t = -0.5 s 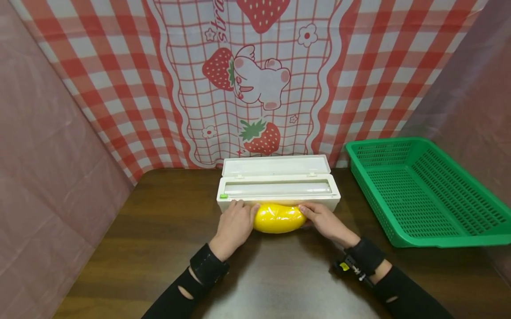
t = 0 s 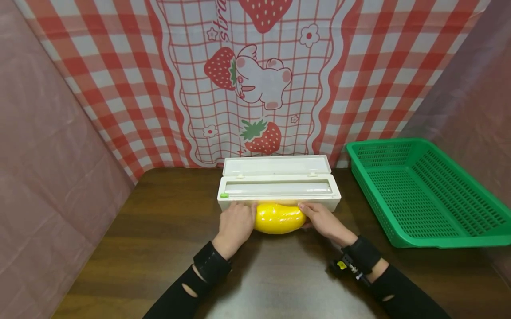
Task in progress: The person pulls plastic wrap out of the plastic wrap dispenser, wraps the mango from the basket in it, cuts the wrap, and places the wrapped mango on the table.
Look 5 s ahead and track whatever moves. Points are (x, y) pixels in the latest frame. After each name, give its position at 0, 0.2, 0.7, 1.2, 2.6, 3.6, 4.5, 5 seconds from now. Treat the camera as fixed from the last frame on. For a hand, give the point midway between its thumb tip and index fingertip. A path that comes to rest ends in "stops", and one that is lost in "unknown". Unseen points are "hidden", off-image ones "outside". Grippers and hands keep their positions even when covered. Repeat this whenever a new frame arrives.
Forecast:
left hand: (256, 212) (256, 213) (255, 205) (278, 220) (275, 216) (272, 217) stops
right hand: (300, 206) (301, 206) (301, 210) (301, 210) (290, 219) (294, 216) (296, 219) (296, 220)

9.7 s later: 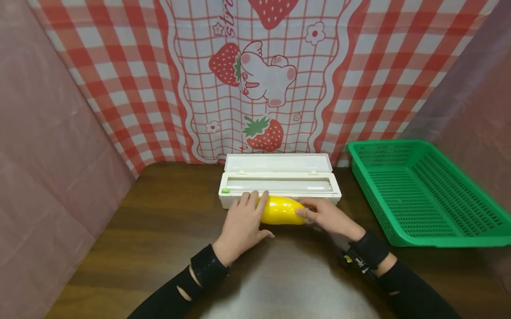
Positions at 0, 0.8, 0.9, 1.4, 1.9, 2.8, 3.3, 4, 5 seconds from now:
right hand: (299, 209) (301, 205) (301, 204) (308, 198) (295, 212) stops

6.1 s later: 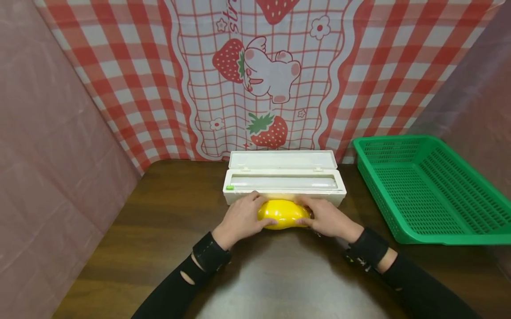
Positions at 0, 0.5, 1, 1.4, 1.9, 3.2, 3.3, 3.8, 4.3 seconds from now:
right hand: (299, 211) (300, 207) (301, 208) (302, 211) (301, 207) stops

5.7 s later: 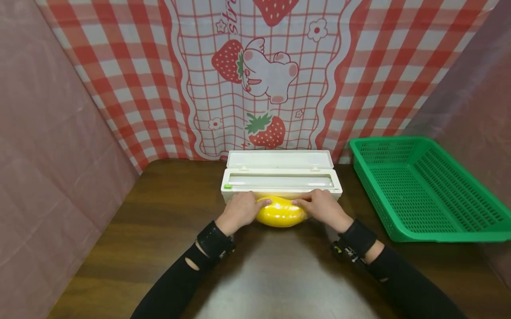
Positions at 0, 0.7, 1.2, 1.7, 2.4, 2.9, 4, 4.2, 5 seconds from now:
green slide cutter: (228, 186) (228, 186) (228, 186) (228, 186) (227, 188) hidden (244, 185) stops
left hand: (269, 205) (267, 205) (245, 192) (242, 186) stops
right hand: (297, 202) (306, 202) (299, 189) (261, 179) (232, 187) (230, 193) (249, 190) stops

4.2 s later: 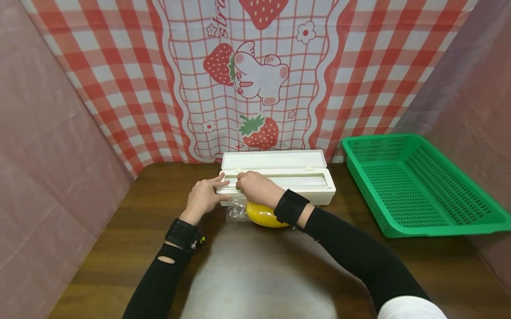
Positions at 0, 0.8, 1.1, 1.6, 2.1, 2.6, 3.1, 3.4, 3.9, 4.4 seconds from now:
green slide cutter: (239, 186) (242, 187) (243, 186) (248, 186) (270, 186) (286, 186) (313, 185) (329, 184) stops
left hand: (236, 188) (236, 188) (236, 188) (235, 187) (237, 187) (237, 187) (237, 186) (237, 186) (233, 191) (271, 200)
right hand: (245, 189) (246, 188) (247, 188) (253, 188) (273, 188) (288, 190) (318, 187) (336, 188) (311, 190) (284, 198)

